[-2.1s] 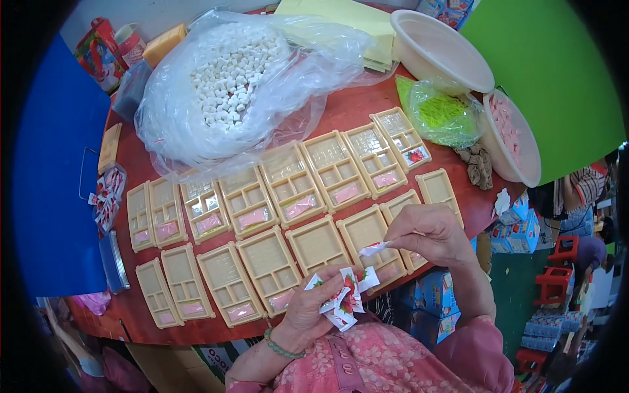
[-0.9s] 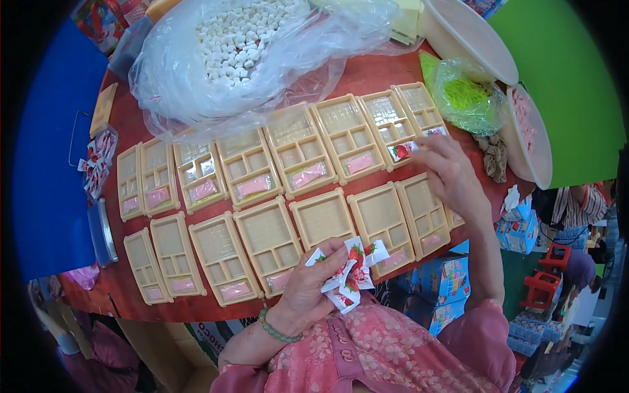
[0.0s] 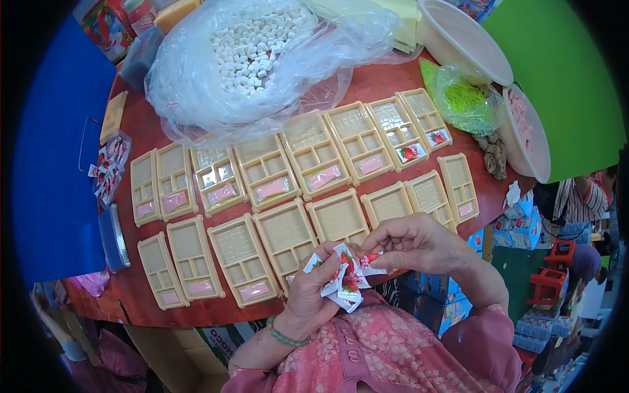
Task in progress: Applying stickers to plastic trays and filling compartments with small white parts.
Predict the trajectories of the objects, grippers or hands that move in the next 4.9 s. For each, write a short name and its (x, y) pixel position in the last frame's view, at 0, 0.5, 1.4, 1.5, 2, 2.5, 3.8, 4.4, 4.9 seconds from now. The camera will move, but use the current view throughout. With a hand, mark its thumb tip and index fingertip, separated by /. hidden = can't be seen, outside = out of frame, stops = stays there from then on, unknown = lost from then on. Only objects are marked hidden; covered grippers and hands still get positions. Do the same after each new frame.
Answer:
bunch of strawberry sachets: (341, 275) (329, 277) (330, 274) (331, 272) (332, 271) (326, 286) (315, 293) (276, 294) (267, 299)
strawberry sachet: (371, 263) (392, 168) (362, 167) (363, 165) (371, 171) stops
strawberry sachet: hidden hidden hidden hidden (352, 270) (348, 233) (321, 179) stops
strawberry sachet: hidden hidden hidden hidden hidden hidden (299, 269) (272, 187) (249, 197)
left hand: (333, 253)/(344, 245) (320, 257)/(330, 252) (317, 250)/(332, 250) (317, 249)/(332, 247) (321, 251)/(330, 244) (321, 260)/(331, 252) (313, 273)/(317, 252) (266, 270)/(274, 256) (258, 277)/(258, 254)
right hand: (376, 266)/(360, 247) (407, 180)/(404, 172) (373, 201)/(364, 170) (370, 206)/(365, 169) (355, 259)/(349, 234) (347, 221)/(345, 221) (316, 256)/(306, 249) (283, 177)/(286, 175) (267, 274)/(266, 260)

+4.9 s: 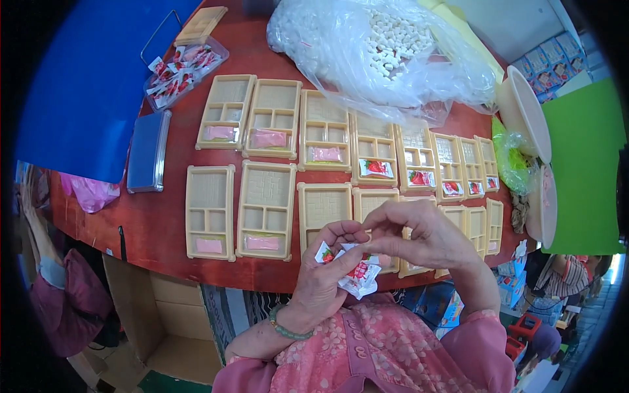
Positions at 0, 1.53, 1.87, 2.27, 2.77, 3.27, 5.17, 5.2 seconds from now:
bunch of strawberry sachets: (355, 272) (314, 272) (311, 270) (312, 279) (301, 279) (294, 280) (202, 258) (203, 257)
strawberry sachet: (352, 248) (315, 155) (313, 151) (318, 164) stops
strawberry sachet: hidden hidden hidden hidden (290, 143) (264, 136) hidden hidden
left hand: (357, 247)/(357, 225) (309, 243)/(313, 228) (305, 240)/(310, 225) (306, 244)/(310, 227) (292, 240)/(302, 233) (288, 242)/(299, 235) (189, 235)/(191, 222) (189, 234)/(192, 221)
right hand: (372, 247)/(370, 233) (340, 171)/(339, 161) (326, 176)/(321, 159) (336, 274)/(303, 263) (309, 134)/(303, 127) (281, 131)/(285, 126) (235, 158)/(237, 152) (233, 147)/(235, 142)

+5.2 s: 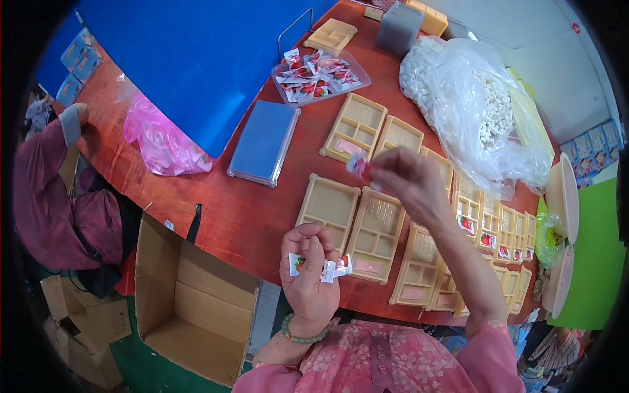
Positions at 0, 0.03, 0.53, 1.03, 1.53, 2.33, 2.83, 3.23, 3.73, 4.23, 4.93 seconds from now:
strawberry sachet: (358, 165) (359, 157) (342, 143) (347, 146) stops
strawberry sachet: hidden hidden (336, 262) (336, 266) (320, 230) (304, 248) (309, 257) stops
strawberry sachet: hidden hidden hidden (290, 276) (265, 296) (267, 293) (276, 294) (312, 315) (370, 260) stops
left hand: (313, 242)/(314, 229) (312, 241)/(315, 229) (288, 232)/(307, 223) (262, 244)/(287, 239) (236, 270)/(254, 251) (241, 266)/(262, 252) (235, 273)/(277, 242) (266, 303)/(309, 256) (329, 277)/(330, 245) (308, 140)/(309, 113) (296, 71)/(288, 63)
right hand: (371, 183)/(371, 178) (369, 172)/(369, 168) (357, 146)/(356, 138) (343, 263)/(342, 257) (349, 248)/(329, 233) (332, 271)/(314, 250) (328, 283)/(316, 262) (319, 323)/(317, 304) (385, 264)/(383, 257) (383, 274)/(378, 263) (395, 297)/(394, 277)

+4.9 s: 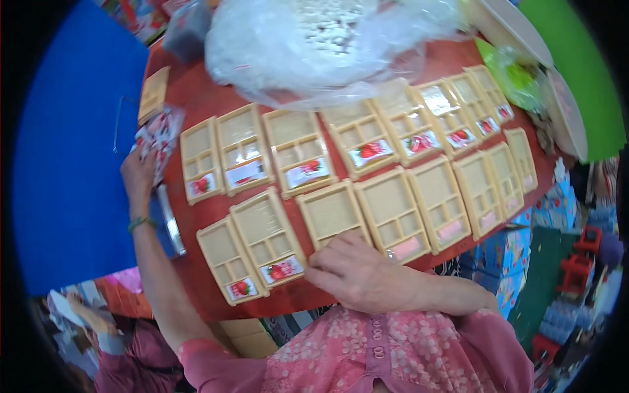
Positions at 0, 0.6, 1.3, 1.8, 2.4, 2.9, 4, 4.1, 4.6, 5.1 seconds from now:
small bunch of strawberry sachets: (147, 147) (128, 170) (365, 301) (372, 302) (356, 314) (345, 316) (356, 304) (357, 302) (375, 300) (407, 302)
strawberry sachet: hidden hidden (397, 291) (403, 293) (391, 283) (343, 271) stops
left hand: (154, 148)/(147, 147) (132, 162)/(136, 157) (382, 294)/(383, 292) (390, 298)/(388, 293) (374, 309)/(373, 304) (354, 314)/(357, 301) (366, 296)/(371, 283) (368, 296)/(373, 282) (385, 299)/(386, 261) (421, 301)/(419, 256)
right hand: (333, 286)/(314, 271) (364, 280)/(357, 270) (401, 292)/(396, 282) (403, 296)/(400, 288) (407, 285)/(399, 281) (370, 288)/(353, 272) (432, 269)/(429, 267) (429, 267)/(424, 266) (430, 260)/(421, 255) (422, 295)/(420, 271)

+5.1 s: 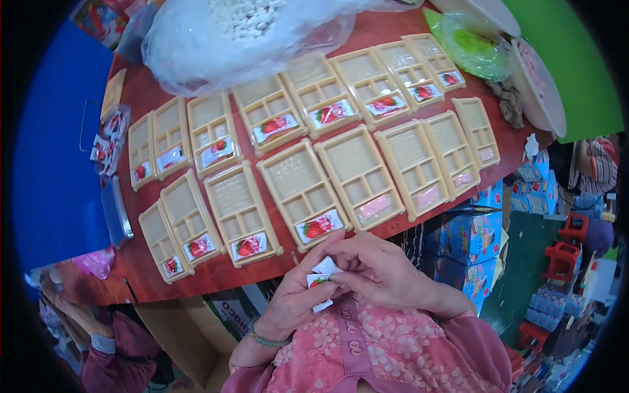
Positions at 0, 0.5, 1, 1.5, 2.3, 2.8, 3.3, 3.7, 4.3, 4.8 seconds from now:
strawberry sachet: (326, 268) (372, 207) stops
strawberry sachet: hidden (335, 281) (332, 264) (407, 231) (433, 200) (428, 197) (429, 199) (423, 195) (426, 196) (429, 197)
strawberry sachet: hidden hidden hidden hidden hidden hidden hidden hidden (305, 177) (433, 224)
strawberry sachet: hidden hidden hidden hidden hidden hidden hidden hidden (319, 201) (426, 251)
left hand: (335, 285)/(338, 235) (335, 254)/(359, 241) (300, 235)/(333, 212) (387, 233)/(389, 193) (416, 239)/(422, 209) (171, 182)/(170, 160) (101, 147)/(97, 136) (93, 158)/(90, 162) (291, 184)/(292, 174) (421, 236)/(420, 226)
right hand: (340, 279)/(330, 251) (388, 229)/(377, 208) (379, 243)/(375, 217) (417, 237)/(412, 228) (437, 192)/(443, 188) (435, 201)/(439, 197) (436, 209)/(442, 202) (429, 215)/(438, 204) (418, 227)/(426, 198) (446, 242)/(440, 214)

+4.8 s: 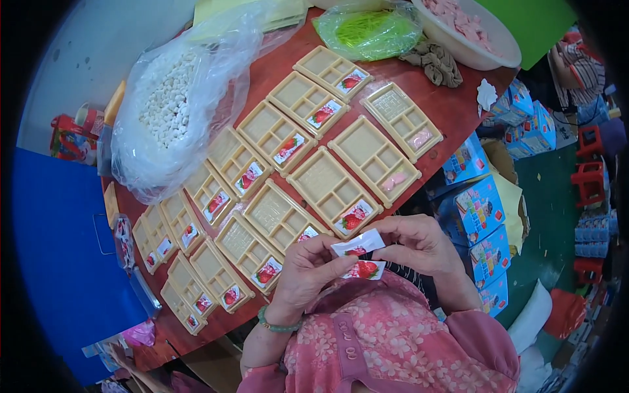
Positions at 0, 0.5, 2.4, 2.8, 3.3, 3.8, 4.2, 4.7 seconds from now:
strawberry sachet: (358, 245) (406, 225) (390, 168) stops
strawberry sachet: (364, 269) (383, 266) (427, 167) (423, 137) (418, 142) (426, 137) hidden hidden
left hand: (353, 257)/(351, 247) (373, 261)/(375, 251) (399, 218)/(395, 182) (401, 220)/(397, 176) (399, 221)/(394, 175) (402, 213)/(399, 175) (403, 207)/(404, 167) (212, 129)/(202, 108)
right hand: (379, 256)/(365, 232) (419, 226)/(416, 220) (427, 179)/(425, 160) (430, 137)/(426, 130) (428, 137)/(425, 133) (433, 146)/(428, 132) (420, 157)/(421, 122) (303, 117)/(279, 102)

